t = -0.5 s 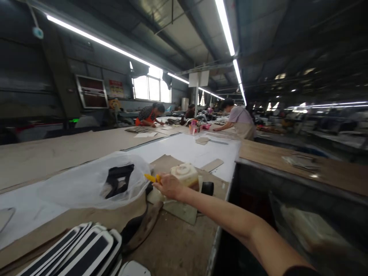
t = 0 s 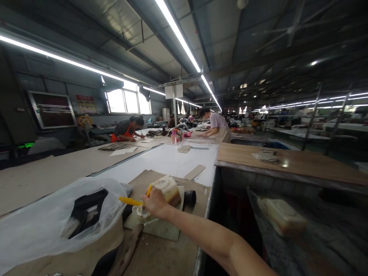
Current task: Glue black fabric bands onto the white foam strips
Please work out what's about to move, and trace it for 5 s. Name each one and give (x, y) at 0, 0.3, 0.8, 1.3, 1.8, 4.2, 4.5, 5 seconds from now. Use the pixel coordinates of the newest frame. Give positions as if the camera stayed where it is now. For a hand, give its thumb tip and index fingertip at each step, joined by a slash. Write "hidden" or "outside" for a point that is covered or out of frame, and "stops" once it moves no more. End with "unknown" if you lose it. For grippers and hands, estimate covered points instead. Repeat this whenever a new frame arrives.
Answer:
yellow-handled glue brush: (136, 203) (147, 214) hidden outside outside hidden hidden hidden
right hand: (140, 195)/(144, 192) (139, 211)/(142, 217) unknown

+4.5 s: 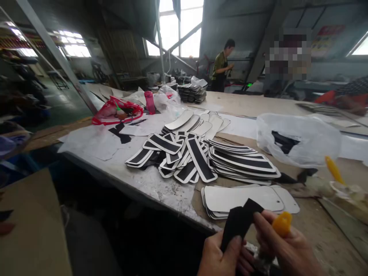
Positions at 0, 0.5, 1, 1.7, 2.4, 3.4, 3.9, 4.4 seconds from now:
yellow-handled glue brush: (277, 232) (272, 228) (299, 196) (226, 189) (236, 194) (268, 190) (271, 187) (306, 191)
bunch of black fabric bands: (233, 228) (241, 232) (202, 217) (199, 189) (202, 186) hidden hidden hidden
black fabric band: (252, 211) (252, 207) (284, 209) (231, 202) (233, 202) (233, 202) (233, 202) (237, 199)
left hand: (240, 234)/(245, 245) (252, 237)/(255, 254) (216, 220)/(212, 234) (208, 194)/(205, 205) (211, 190)/(207, 199) unknown
right hand: (250, 217)/(251, 220) (254, 214)/(254, 229) (272, 190)/(276, 199) (223, 193)/(226, 197) (237, 198)/(239, 200) (266, 191)/(270, 193) (269, 190)/(272, 190) (290, 184)/(297, 198)

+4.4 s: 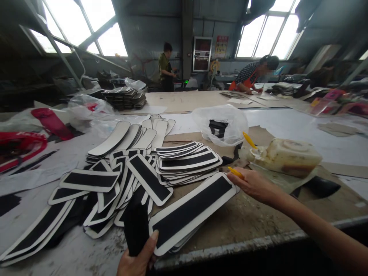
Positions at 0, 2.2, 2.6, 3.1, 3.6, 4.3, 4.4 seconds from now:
yellow-handled glue brush: (239, 175) hidden (238, 232) (239, 226) (236, 203) (212, 200) (217, 197)
bunch of black fabric bands: hidden (121, 249) (109, 247) (119, 246) (122, 235) (171, 218) (171, 220)
white foam strip: (194, 212) (199, 224) (186, 231) (186, 228) (138, 179) stops
black fabric band: (194, 212) (201, 222) (187, 230) (186, 228) (138, 179) stops

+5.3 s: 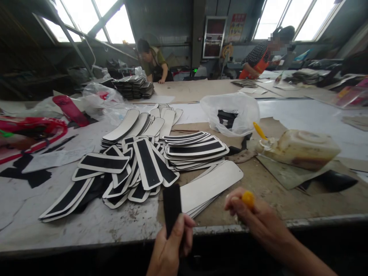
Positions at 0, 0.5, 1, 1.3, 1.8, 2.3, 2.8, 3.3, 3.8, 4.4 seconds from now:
yellow-handled glue brush: (247, 202) (233, 211) (267, 170) (247, 170) (264, 170) (266, 181) (247, 193) (186, 202) (193, 196) (185, 186)
bunch of black fabric bands: (172, 210) (204, 216) (180, 215) (167, 214) (166, 206) (157, 203) (159, 203) (159, 203) (159, 206) (158, 207)
white foam strip: (208, 186) (208, 186) (208, 186) (208, 186) (212, 183) (211, 193) (198, 198) (194, 195) stops
black fabric band: hidden (219, 201) (261, 205) (239, 177) (254, 174) (257, 191) (238, 204) (188, 216) (189, 217) (197, 216)
left hand: (182, 213)/(190, 224) (213, 222)/(220, 230) unknown
right hand: (234, 200)/(230, 208) (217, 206)/(222, 221) (247, 170)/(251, 175) (239, 170)/(243, 176) (251, 169)/(257, 177) (251, 180)/(254, 189) (233, 194)/(241, 202) (184, 206)/(188, 209) (181, 201)/(188, 205) (186, 172)/(183, 184)

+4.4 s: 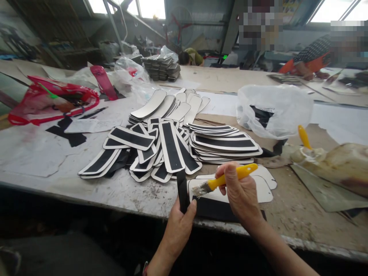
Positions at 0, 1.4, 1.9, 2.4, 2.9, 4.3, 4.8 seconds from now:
yellow-handled glue brush: (224, 179) (221, 199) (207, 185) (203, 183) (202, 182) (264, 182) (260, 180)
white foam strip: (229, 195) (227, 188) (224, 189) (224, 189) (224, 189) (227, 196) (225, 194)
black fabric band: (224, 211) (210, 199) (216, 196) (215, 193) (221, 194) (226, 195) (224, 195)
left hand: (195, 197)/(193, 187) (192, 196)/(195, 203) (191, 196)/(193, 204) (191, 196)/(193, 203) (189, 198)/(191, 205) (198, 191)/(191, 195) (197, 194)/(187, 202)
right hand: (229, 165)/(219, 177) (224, 202)/(219, 202) (207, 191)/(207, 190) (205, 187)/(203, 187) (204, 189)/(204, 188) (262, 187)/(266, 189) (256, 185)/(261, 185)

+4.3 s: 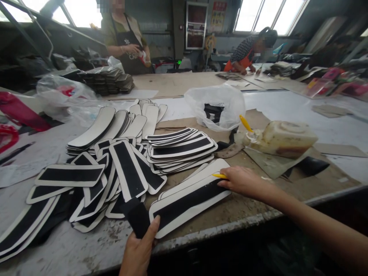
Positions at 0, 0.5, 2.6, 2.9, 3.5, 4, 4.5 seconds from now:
yellow-handled glue brush: (222, 176) (220, 175) (247, 170) (262, 186) (250, 183) (255, 198) (258, 180)
bunch of black fabric bands: (137, 218) (137, 218) hidden (139, 234) (138, 227) (141, 229) (139, 230)
white foam strip: (191, 205) (190, 204) (194, 210) (204, 214) (202, 211) (200, 214) (199, 211)
black fabric band: (191, 205) (190, 205) (193, 209) (204, 212) (202, 209) (200, 213) (199, 210)
left hand: (160, 214)/(157, 220) (160, 218)/(152, 232) unknown
right hand: (221, 183)/(225, 182) (218, 181)/(222, 180) (232, 179)/(238, 183) (245, 183)/(246, 187) (234, 185)/(243, 190) (237, 182)/(243, 190) (245, 178)/(246, 183)

